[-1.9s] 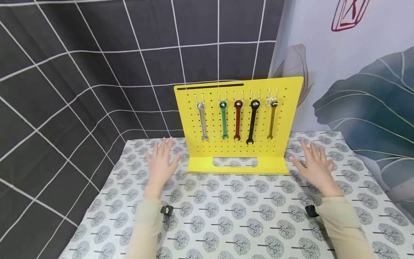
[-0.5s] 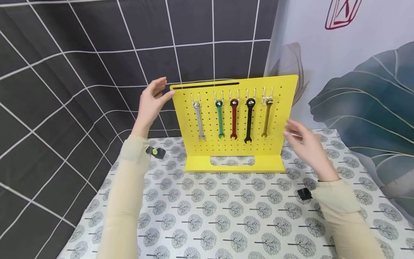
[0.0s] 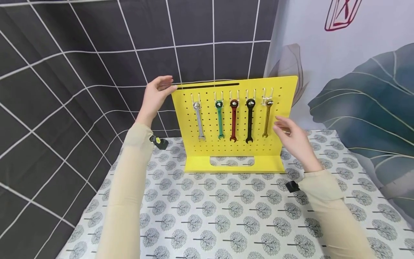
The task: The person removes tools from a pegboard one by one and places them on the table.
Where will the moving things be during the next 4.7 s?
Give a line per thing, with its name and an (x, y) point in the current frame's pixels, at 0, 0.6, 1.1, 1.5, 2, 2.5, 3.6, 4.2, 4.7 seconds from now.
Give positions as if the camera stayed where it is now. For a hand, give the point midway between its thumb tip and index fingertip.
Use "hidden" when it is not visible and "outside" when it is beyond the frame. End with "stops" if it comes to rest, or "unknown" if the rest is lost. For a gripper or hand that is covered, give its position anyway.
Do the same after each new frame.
gold wrench: (267, 119) (267, 119) (267, 120) (267, 122) (269, 125) (275, 121) (301, 145) (293, 160) (290, 168)
right hand: (279, 120) (272, 119) (270, 120) (270, 122) (271, 125) (278, 123) (304, 144) (296, 160) (294, 168)

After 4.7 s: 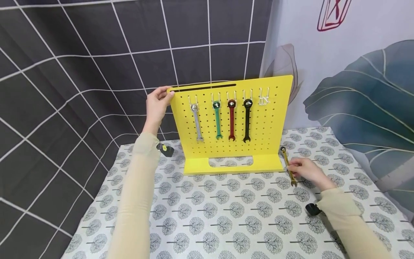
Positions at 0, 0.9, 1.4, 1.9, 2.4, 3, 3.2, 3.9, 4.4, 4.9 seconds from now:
right hand: (292, 166) (292, 170) (292, 169) (293, 167) (292, 156) (282, 140) (277, 136) (260, 127) (255, 125) (251, 123)

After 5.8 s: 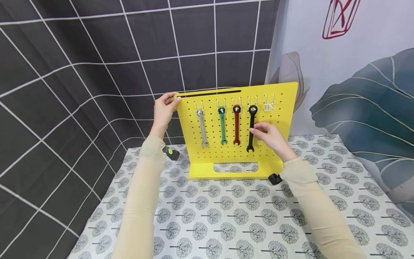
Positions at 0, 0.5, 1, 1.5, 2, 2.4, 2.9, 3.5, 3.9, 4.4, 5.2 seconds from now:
black wrench: (252, 128) (252, 130) (253, 129) (254, 130) (258, 129) (276, 124) (302, 123) (312, 135) (312, 147) (309, 158) (307, 170)
right hand: (254, 129) (255, 129) (255, 127) (256, 128) (260, 128) (278, 123) (305, 123) (315, 134) (315, 143) (312, 153) (309, 164)

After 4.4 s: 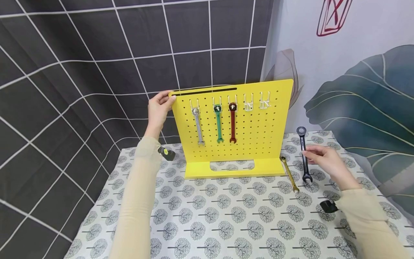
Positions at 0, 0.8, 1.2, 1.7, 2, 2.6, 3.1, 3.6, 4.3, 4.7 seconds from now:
black wrench: (304, 155) (302, 167) (302, 169) (302, 172) (302, 174) stops
right hand: (307, 150) (304, 160) (304, 163) (304, 167) (304, 169) (304, 171) (304, 172) (304, 170) (298, 153) (287, 142)

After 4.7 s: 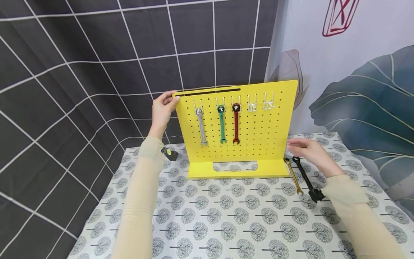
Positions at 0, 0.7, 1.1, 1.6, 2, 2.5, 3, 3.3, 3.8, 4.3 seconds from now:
right hand: (291, 143) (268, 132) (257, 128) (248, 125) (243, 124) (238, 123) stops

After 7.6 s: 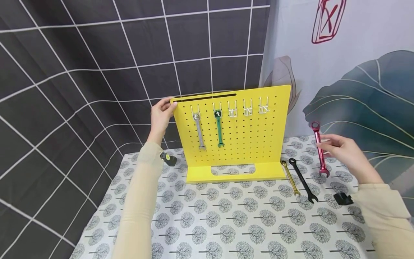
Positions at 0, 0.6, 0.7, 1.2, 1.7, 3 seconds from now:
red wrench: (320, 150) (319, 161) (318, 162) (316, 168) (314, 172) (311, 175)
right hand: (321, 141) (321, 152) (320, 154) (318, 160) (316, 163) (312, 167)

